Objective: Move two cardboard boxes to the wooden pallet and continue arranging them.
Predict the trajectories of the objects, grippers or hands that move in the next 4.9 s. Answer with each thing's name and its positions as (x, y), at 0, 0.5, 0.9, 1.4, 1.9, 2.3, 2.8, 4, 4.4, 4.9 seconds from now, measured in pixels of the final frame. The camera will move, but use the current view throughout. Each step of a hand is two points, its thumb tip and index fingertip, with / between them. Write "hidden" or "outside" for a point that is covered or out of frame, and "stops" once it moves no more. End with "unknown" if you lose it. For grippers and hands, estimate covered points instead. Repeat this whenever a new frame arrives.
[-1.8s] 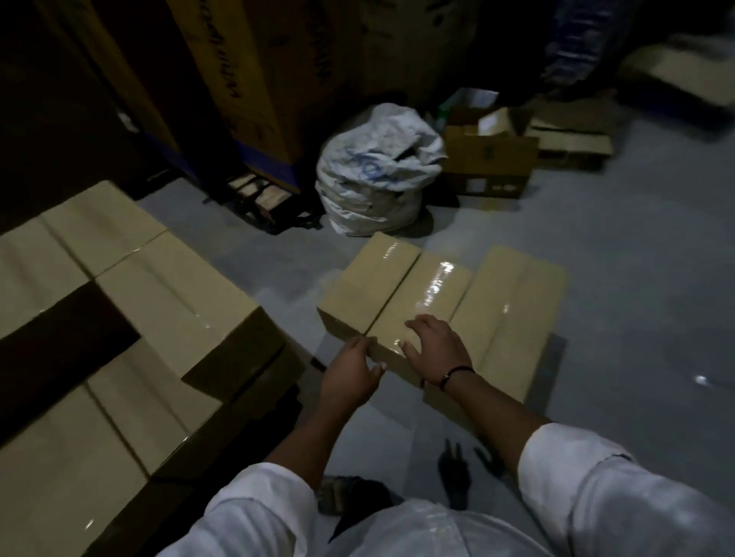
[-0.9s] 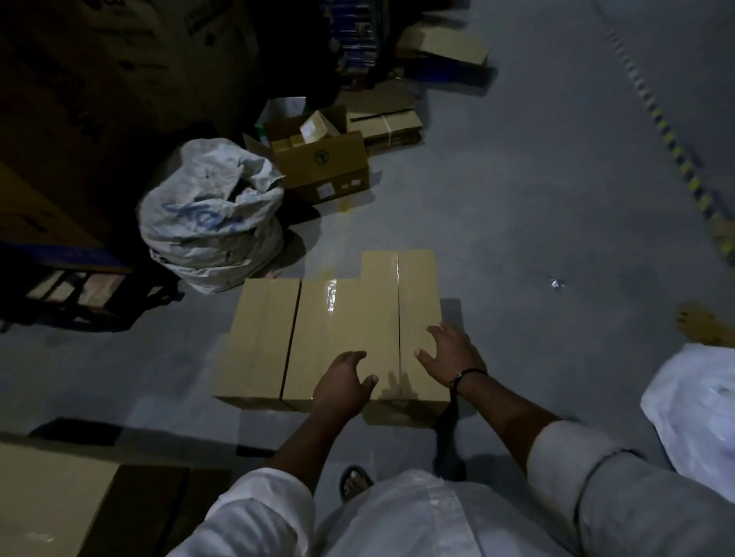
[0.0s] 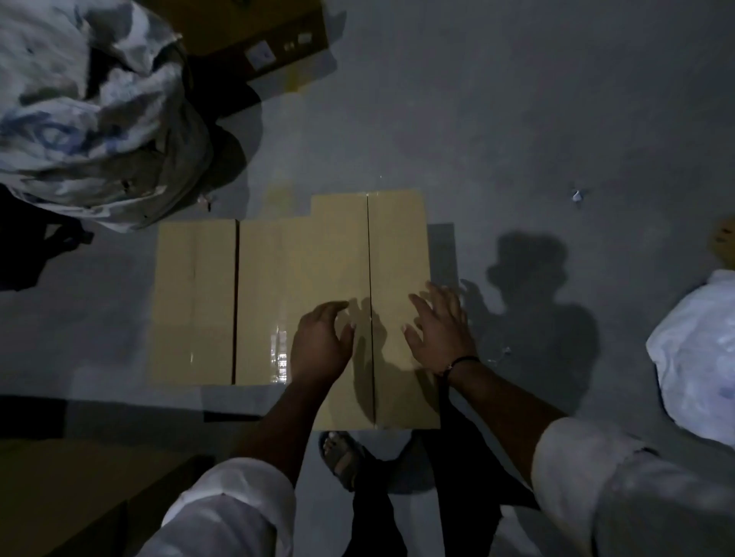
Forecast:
taped brown cardboard box: (371, 308) (370, 305) (379, 314) (285, 416) outside outside outside outside outside outside
left hand: (352, 323)/(344, 304) (348, 312)/(335, 287) (349, 310)/(332, 289) (221, 454)/(160, 405) outside outside unknown
right hand: (406, 322)/(414, 294) (394, 313)/(407, 282) (394, 312)/(408, 281) (268, 420)/(287, 359) outside outside unknown

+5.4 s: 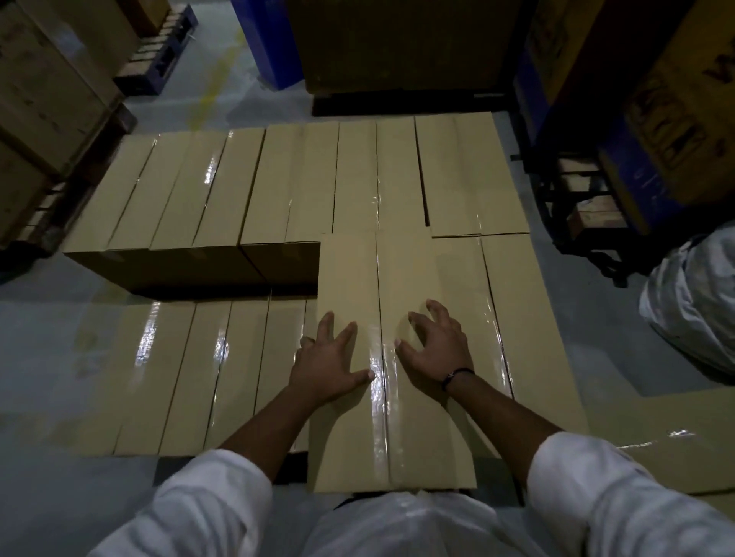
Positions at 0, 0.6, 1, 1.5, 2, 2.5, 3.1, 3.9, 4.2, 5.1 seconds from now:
taped brown cardboard box: (384, 354) (386, 349) (384, 346) (387, 348) (387, 343) (386, 338) (383, 336) stops
left hand: (374, 374)/(351, 321) (367, 376)/(357, 322) (370, 377)/(359, 326) (369, 387)/(361, 333) (368, 435)/(367, 367) (348, 470)/(363, 419) (337, 468)/(360, 423) (339, 464)/(360, 417) (338, 464)/(360, 417) (356, 464)/(362, 424)
right hand: (397, 341)/(411, 316) (394, 334)/(407, 313) (393, 336)/(410, 319) (419, 393)/(433, 352) (422, 435)/(438, 387) (447, 469)/(444, 417) (450, 463)/(448, 427) (454, 457)/(449, 427) (459, 458)/(451, 427) (459, 465)/(451, 436)

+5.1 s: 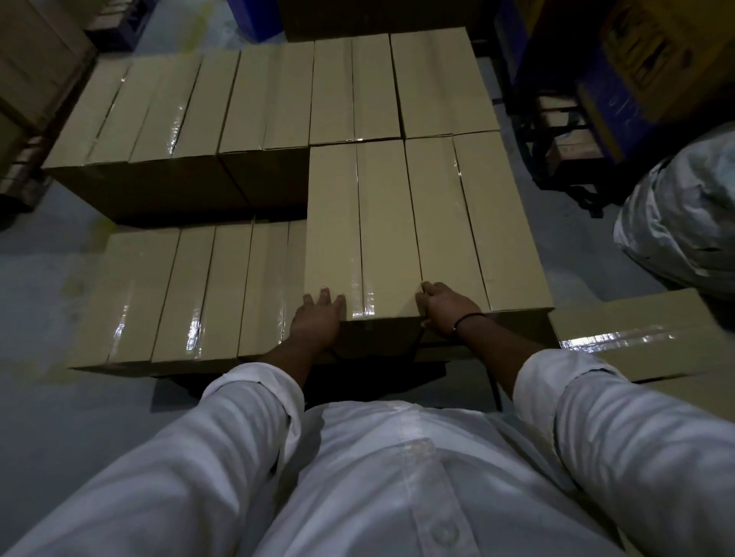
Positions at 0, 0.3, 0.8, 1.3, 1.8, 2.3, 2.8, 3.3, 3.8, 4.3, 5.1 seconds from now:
left hand: (334, 325)/(339, 294) (337, 326)/(348, 299) (378, 291)/(400, 267) (434, 284)/(461, 265) (504, 304)/(527, 289) (548, 310)/(560, 290) (541, 310)/(554, 290) (535, 308)/(550, 289) (537, 312)/(553, 290) (480, 304)/(491, 277) (488, 344)/(500, 308)
right hand: (428, 322)/(422, 300) (422, 319)/(421, 291) (435, 309)/(441, 292) (483, 302)/(496, 296) (544, 332)/(552, 330) (530, 340)/(532, 342) (510, 334)/(510, 338) (502, 337)/(510, 332) (541, 322)/(547, 302) (553, 308)/(562, 266) (536, 339)/(549, 297)

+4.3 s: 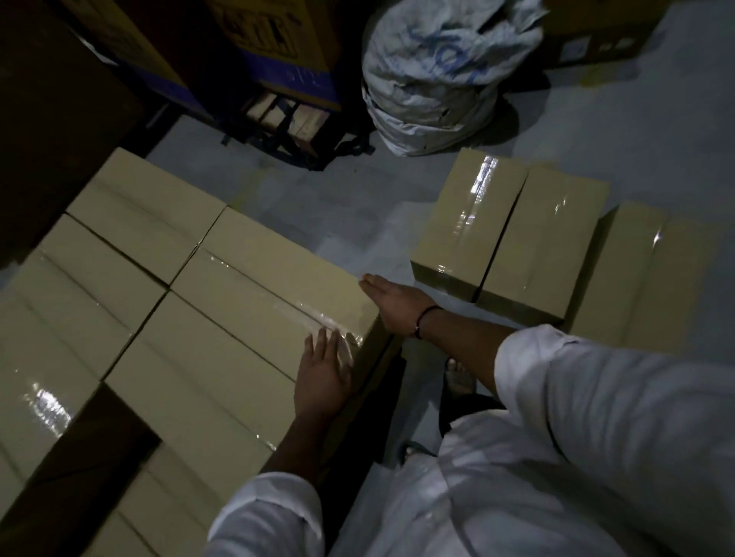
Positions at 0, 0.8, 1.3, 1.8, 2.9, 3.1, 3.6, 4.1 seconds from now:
taped brown cardboard box: (643, 281) (643, 281) (643, 281) (643, 281) (643, 281) (643, 281) (642, 277) outside
left hand: (345, 367)/(332, 336) (370, 415)/(351, 376) (559, 388)/(544, 341) (715, 365)/(700, 314) (696, 264)/(677, 241) (678, 272)/(661, 253) (647, 280)/(624, 254) outside
right hand: (387, 314)/(360, 280) (389, 381)/(364, 344) (627, 359)/(619, 312) outside outside outside (659, 287)/(675, 275) outside

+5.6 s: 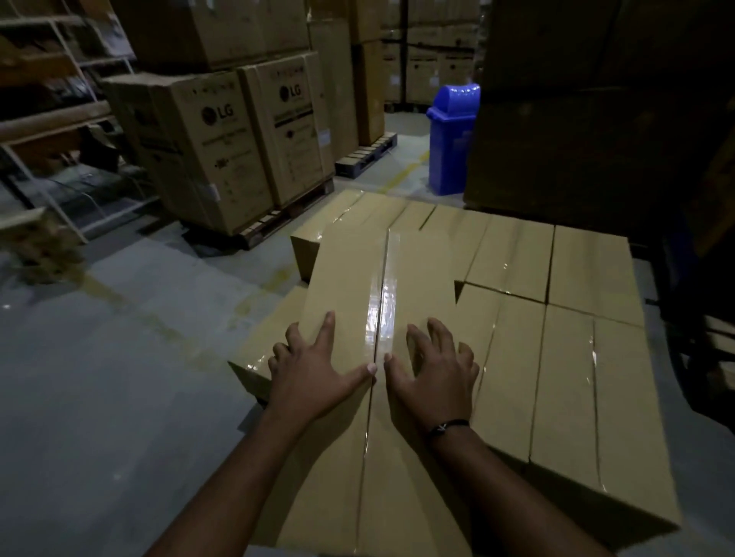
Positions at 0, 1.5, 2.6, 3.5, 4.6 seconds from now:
taped brown cardboard box: (373, 373) (388, 329) (398, 332) stops
left hand: (373, 354)/(330, 300) (367, 311)/(368, 289) (361, 351)/(370, 318) (335, 381)/(360, 337) (339, 377)/(359, 340)
right hand: (389, 349)/(410, 318) (393, 312)/(416, 305) (395, 374)/(420, 352) (383, 401)/(416, 365) (387, 397)/(414, 369)

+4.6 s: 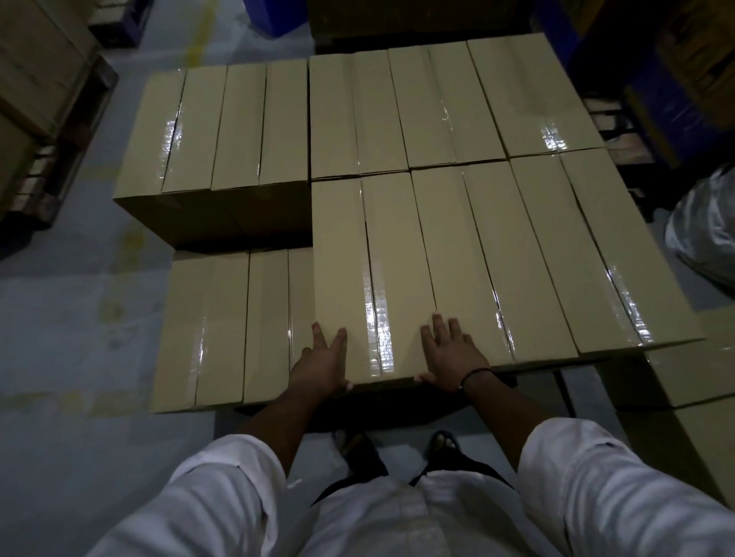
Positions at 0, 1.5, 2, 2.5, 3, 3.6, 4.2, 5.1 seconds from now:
left hand: (348, 388)/(342, 325) (385, 374)/(383, 325) (590, 411)/(596, 351) outside outside outside outside outside
right hand: (418, 377)/(427, 324) (438, 359)/(451, 331) (653, 410)/(679, 385) outside outside outside outside outside

